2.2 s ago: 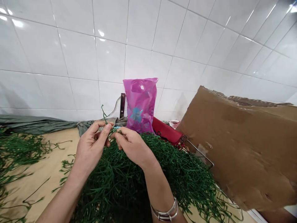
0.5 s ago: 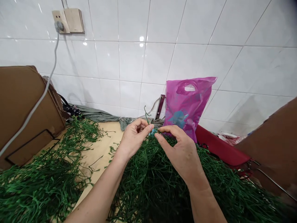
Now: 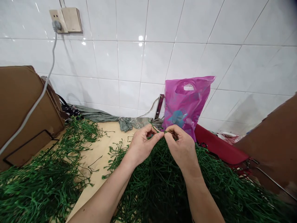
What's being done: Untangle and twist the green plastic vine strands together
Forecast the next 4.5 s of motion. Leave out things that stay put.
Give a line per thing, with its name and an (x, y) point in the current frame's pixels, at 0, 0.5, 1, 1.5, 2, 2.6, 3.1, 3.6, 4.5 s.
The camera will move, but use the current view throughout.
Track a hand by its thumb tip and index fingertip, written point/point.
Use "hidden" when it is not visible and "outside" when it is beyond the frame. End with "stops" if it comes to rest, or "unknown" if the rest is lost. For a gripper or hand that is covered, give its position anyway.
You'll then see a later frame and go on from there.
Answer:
green plastic vine sprig: (161, 131) (149, 125) (154, 126) (143, 127) (142, 128) (156, 128) (163, 133) (155, 127) (154, 137)
left hand: (163, 133)/(160, 137) (156, 121)/(147, 130) (158, 123)/(152, 132) (146, 118)/(142, 126) (146, 117)/(144, 124) (160, 126)/(157, 135) (164, 127)/(159, 139) (159, 125)/(158, 136) (144, 116)/(139, 130)
right hand: (166, 133)/(164, 135) (179, 136)/(177, 135) (164, 131)/(162, 131) (152, 143)/(149, 154) (175, 152)/(168, 151) (161, 134)/(160, 135) (169, 133)/(169, 135) (183, 129)/(173, 124) (166, 140)/(173, 163)

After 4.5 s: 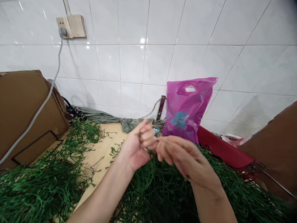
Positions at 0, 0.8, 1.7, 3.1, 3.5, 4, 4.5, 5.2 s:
green plastic vine sprig: (155, 139) (148, 130) (161, 132) (158, 133) (159, 136) (157, 137) (161, 135) (159, 133)
left hand: (145, 118)/(140, 132) (146, 119)/(153, 119) (156, 133)/(159, 138) (153, 133)/(150, 138) (157, 138)/(153, 145) (154, 132)/(150, 139) (159, 135)/(154, 142) (157, 131)/(156, 136)
right hand: (166, 142)/(173, 164) (148, 145)/(149, 151) (166, 134)/(162, 132) (161, 140)/(158, 140) (166, 136)/(163, 137) (180, 134)/(173, 134) (167, 136)/(167, 140) (176, 133)/(171, 134)

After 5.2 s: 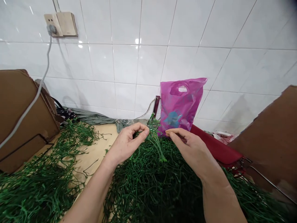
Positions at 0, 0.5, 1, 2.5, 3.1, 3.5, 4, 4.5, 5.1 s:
green plastic vine sprig: (153, 133) (152, 132) (151, 134) (154, 128) (152, 128) (149, 125) (154, 132) (149, 132) (157, 129)
left hand: (150, 131)/(149, 136) (147, 134)/(149, 137) (148, 135)/(151, 135) (154, 130)/(148, 123) (153, 132)/(150, 123) (153, 129)/(148, 123) (161, 134)/(154, 130) (149, 140)/(151, 127) (148, 130)/(157, 130)
right hand: (169, 133)/(165, 134) (155, 130)/(153, 135) (150, 137)/(151, 137) (153, 132)/(156, 131) (152, 132)/(152, 132) (152, 131)/(152, 131) (156, 133)/(158, 133) (182, 136)/(174, 133) (168, 124)/(155, 128)

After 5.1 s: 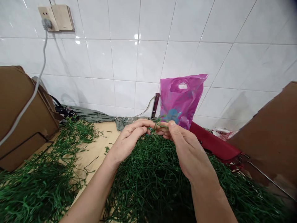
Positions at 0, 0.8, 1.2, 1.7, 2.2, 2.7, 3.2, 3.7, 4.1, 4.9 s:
green plastic vine sprig: (156, 126) (154, 129) (153, 125) (153, 126) (153, 131) (155, 126) (152, 124) (149, 126) (138, 136) (151, 123)
left hand: (148, 127)/(157, 127) (154, 132)/(153, 134) (152, 128)/(152, 131) (153, 127)/(153, 128) (156, 127)/(156, 130) (154, 127)/(153, 127) (157, 130)/(154, 129) (150, 122)/(149, 128) (136, 114)/(136, 118) (155, 125)/(152, 127)
right hand: (168, 121)/(155, 125) (155, 131)/(157, 123) (159, 130)/(162, 125) (152, 132)/(155, 131) (159, 130)/(164, 129) (162, 126)/(158, 126) (157, 133)/(154, 134) (150, 135)/(151, 144) (156, 140)/(161, 154) (153, 133)/(148, 136)

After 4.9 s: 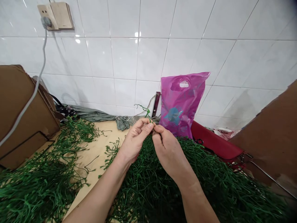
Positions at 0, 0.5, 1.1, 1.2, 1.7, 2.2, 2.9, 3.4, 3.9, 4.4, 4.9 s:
green plastic vine sprig: (151, 121) (137, 142) (152, 128) (151, 128) (158, 131) (157, 129) (154, 130) (155, 131) (153, 127) (155, 128) (149, 131)
left hand: (155, 124)/(153, 126) (140, 119)/(140, 120) (155, 124)/(153, 126) (154, 123)/(154, 124) (155, 132)/(155, 130) (158, 135)/(156, 130) (152, 127)/(150, 129) (157, 135)/(155, 132) (150, 130)/(150, 128) (156, 131)/(153, 135) (151, 125)/(148, 132)
right hand: (154, 132)/(148, 135) (160, 136)/(166, 151) (150, 140)/(152, 140) (150, 137)/(150, 140) (160, 129)/(160, 136) (156, 132)/(157, 131) (161, 124)/(159, 127) (157, 127)/(157, 126) (165, 122)/(161, 126) (155, 130)/(155, 132) (160, 131)/(157, 132)

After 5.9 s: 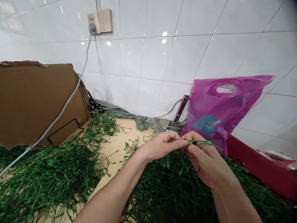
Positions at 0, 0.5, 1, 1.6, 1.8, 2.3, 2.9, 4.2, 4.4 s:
green plastic vine sprig: (188, 144) (183, 134) (184, 138) (185, 138) (184, 139) (175, 142) (184, 133) (157, 199) (155, 187)
left hand: (192, 141)/(181, 148) (184, 130)/(178, 134) (186, 144)/(183, 139) (180, 143)/(180, 139) (178, 144)/(179, 140) (166, 142)/(175, 141) (185, 139)/(177, 138) (153, 201)/(151, 208) (156, 189)/(152, 201)
right hand: (183, 145)/(188, 148) (194, 141)/(186, 141) (186, 140)/(185, 142) (186, 143)/(184, 145) (183, 143)/(184, 151) (178, 150)/(185, 165) (186, 143)/(181, 142) (161, 196)/(162, 211) (155, 190)/(158, 203)

